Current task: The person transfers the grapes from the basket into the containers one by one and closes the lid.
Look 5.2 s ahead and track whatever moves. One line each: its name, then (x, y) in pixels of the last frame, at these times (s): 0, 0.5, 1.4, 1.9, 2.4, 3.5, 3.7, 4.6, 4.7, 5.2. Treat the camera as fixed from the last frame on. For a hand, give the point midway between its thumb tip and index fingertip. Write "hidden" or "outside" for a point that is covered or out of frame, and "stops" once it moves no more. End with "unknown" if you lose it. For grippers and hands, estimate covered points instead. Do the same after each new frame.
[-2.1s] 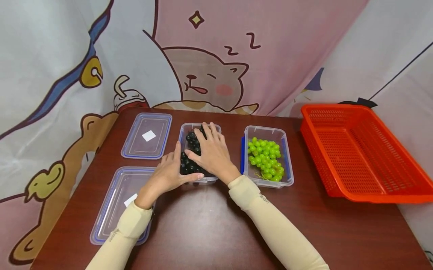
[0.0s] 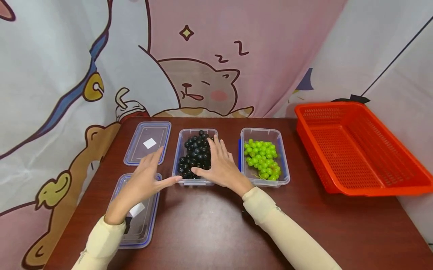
clear plastic lid with blue rim: (135, 210) (135, 210) (135, 210) (132, 209) (131, 209) (135, 195) (138, 188) (144, 174) (147, 172) (160, 163)
left hand: (175, 163) (150, 173) (129, 196) (125, 206) (119, 208) (117, 190) (121, 183) (127, 168) (130, 165) (143, 156)

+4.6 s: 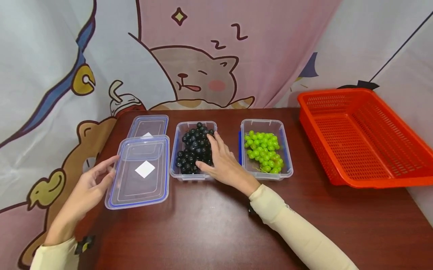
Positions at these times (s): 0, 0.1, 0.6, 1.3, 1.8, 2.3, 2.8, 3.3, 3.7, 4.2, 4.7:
clear plastic lid with blue rim: (140, 171) (143, 169) (156, 159) (166, 153) (174, 149) (179, 147) (183, 146) (185, 138) (186, 122) (183, 129) (188, 141)
left hand: (121, 165) (124, 162) (138, 152) (149, 144) (157, 141) (163, 140) (165, 137) (166, 134) (166, 126) (165, 126) (174, 136)
right hand: (206, 148) (207, 148) (207, 147) (208, 146) (211, 139) (211, 137) (210, 137) (215, 130) (217, 129) (218, 126) (215, 134)

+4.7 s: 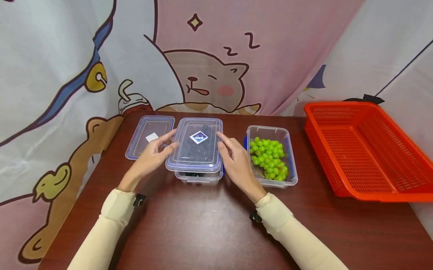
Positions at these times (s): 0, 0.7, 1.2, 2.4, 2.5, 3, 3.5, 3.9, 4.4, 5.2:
left hand: (182, 137) (187, 144) (187, 143) (188, 143) (187, 143) (185, 144) (186, 145) (185, 146) (183, 144) (165, 141)
right hand: (223, 137) (218, 141) (219, 142) (222, 142) (225, 144) (224, 144) (224, 147) (224, 146) (221, 149) (225, 157)

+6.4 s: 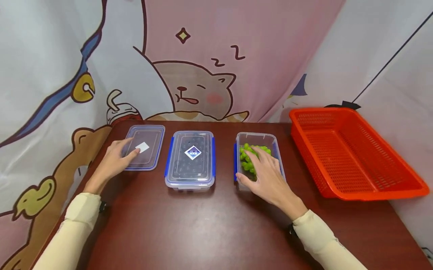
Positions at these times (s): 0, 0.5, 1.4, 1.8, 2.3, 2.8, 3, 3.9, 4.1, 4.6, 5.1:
clear plastic lid with blue rim: (141, 147) (141, 147) (142, 148) (142, 148) (143, 148) (141, 149) (142, 148) (141, 144) (142, 140) (153, 137) (168, 138)
left hand: (140, 145) (136, 146) (131, 146) (128, 148) (129, 149) (128, 149) (129, 148) (125, 142) (125, 139) (137, 137) (150, 136)
right hand: (246, 163) (258, 165) (271, 167) (274, 169) stops

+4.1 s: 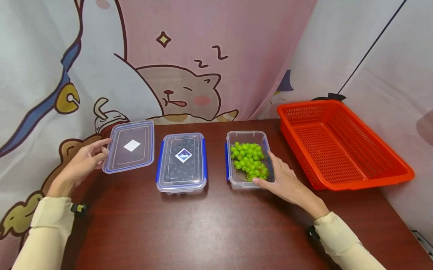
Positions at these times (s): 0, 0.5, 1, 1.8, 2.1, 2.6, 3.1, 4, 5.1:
clear plastic lid with blue rim: (131, 146) (141, 142) (156, 142) (172, 146) (178, 146) (190, 147) (204, 148) (217, 151) (230, 152)
left hand: (114, 147) (125, 143) (139, 141) (155, 144) (162, 145) (174, 145) (189, 146) (201, 149) (213, 148)

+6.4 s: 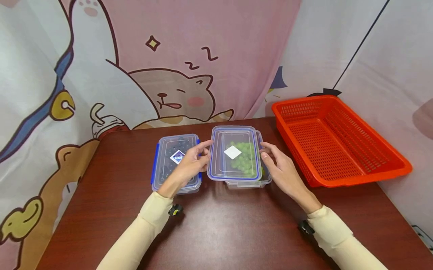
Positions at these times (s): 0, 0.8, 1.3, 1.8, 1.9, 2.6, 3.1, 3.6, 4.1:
clear plastic lid with blue rim: (234, 153) (238, 147) (241, 136) (245, 141) (245, 144) (244, 152) stops
left hand: (217, 150) (221, 147) (222, 143) (223, 141) (222, 141) (230, 149) stops

